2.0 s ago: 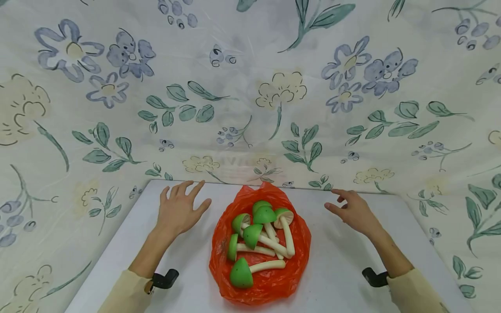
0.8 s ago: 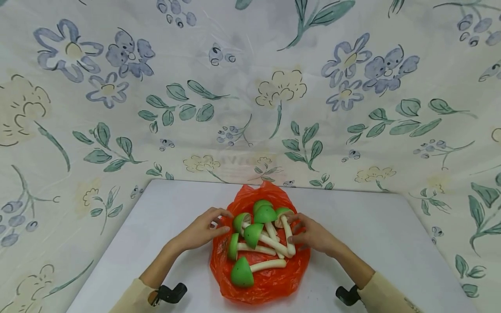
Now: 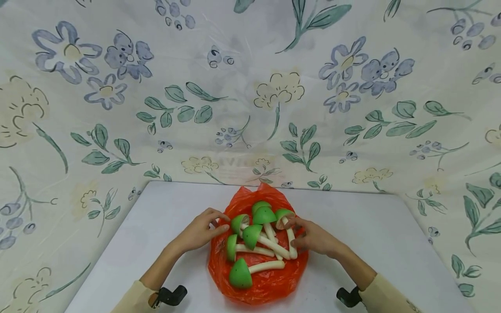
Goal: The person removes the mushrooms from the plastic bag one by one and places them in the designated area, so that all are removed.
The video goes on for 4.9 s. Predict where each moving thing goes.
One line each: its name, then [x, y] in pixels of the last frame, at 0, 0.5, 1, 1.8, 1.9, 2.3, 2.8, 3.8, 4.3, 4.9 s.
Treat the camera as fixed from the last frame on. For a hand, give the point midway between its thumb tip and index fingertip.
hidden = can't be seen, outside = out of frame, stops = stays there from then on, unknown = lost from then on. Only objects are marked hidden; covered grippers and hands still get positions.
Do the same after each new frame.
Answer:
green-capped toy mushroom: [290, 231] [292, 225] [298, 218] [315, 215] [317, 215] [319, 217] [321, 217] stops
right hand: [274, 233] [279, 230] [284, 223] [301, 218] [303, 220] [305, 221] stops

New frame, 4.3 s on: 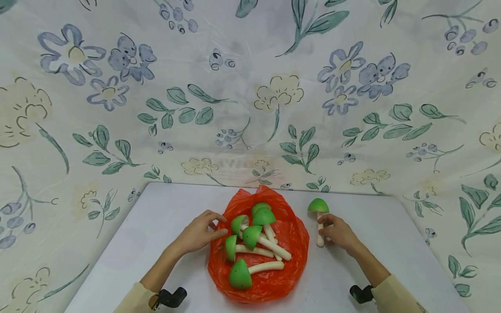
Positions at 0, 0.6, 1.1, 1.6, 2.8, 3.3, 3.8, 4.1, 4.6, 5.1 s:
right hand: [305, 226] [306, 225] [292, 224] [271, 239] [262, 247] [262, 246] [262, 248] stops

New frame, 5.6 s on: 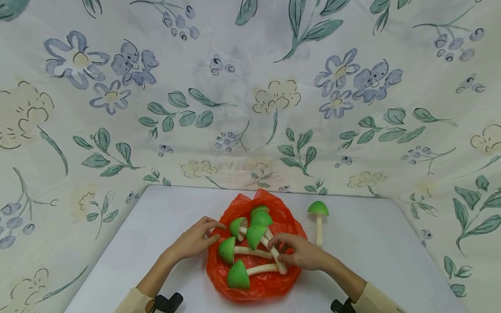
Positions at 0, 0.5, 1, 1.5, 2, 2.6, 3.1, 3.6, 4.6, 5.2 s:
green-capped toy mushroom: [268, 245] [272, 243] [281, 240] [283, 236] [287, 233] [293, 231] [301, 226] [310, 222] [328, 215] [338, 213]
right hand: [260, 252] [263, 250] [271, 247] [273, 244] [277, 240] [282, 237] [290, 233] [297, 229] [314, 220] [324, 218]

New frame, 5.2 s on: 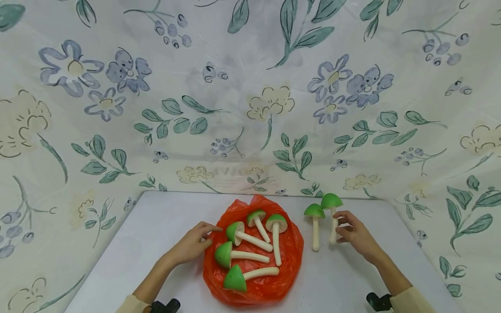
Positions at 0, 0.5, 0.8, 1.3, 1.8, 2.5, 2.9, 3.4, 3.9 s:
green-capped toy mushroom: [334, 216] [338, 220] [340, 225] stops
right hand: [321, 221] [325, 223] [328, 228] stops

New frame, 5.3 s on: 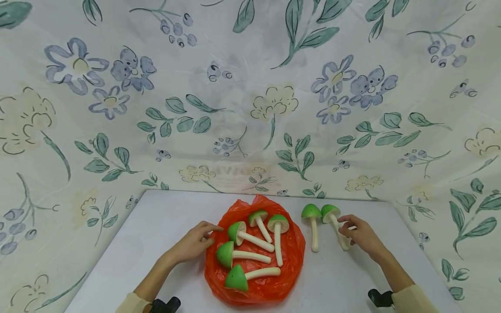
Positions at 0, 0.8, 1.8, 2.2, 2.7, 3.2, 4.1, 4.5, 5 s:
green-capped toy mushroom: [277, 237] [277, 237] [277, 237] [276, 237] [276, 238] [277, 238] [280, 234] [282, 232] [289, 230]
right hand: [324, 224] [289, 228] [269, 237] [265, 239] [265, 239] [266, 241] [269, 235] [271, 234] [278, 231]

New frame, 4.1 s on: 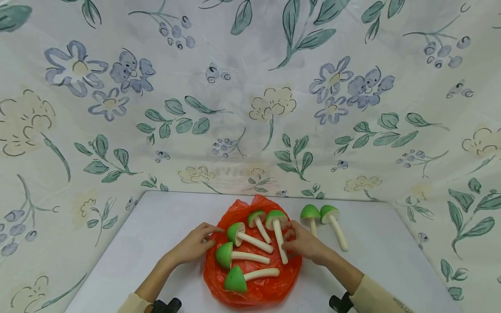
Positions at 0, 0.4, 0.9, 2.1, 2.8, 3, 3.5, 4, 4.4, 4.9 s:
green-capped toy mushroom: [279, 235] [281, 233] [288, 230] [319, 218] [339, 214] [346, 214] [353, 219] [351, 224] stops
right hand: [268, 236] [270, 235] [277, 232] [308, 219] [327, 214] [333, 216] [341, 220] [341, 224] stops

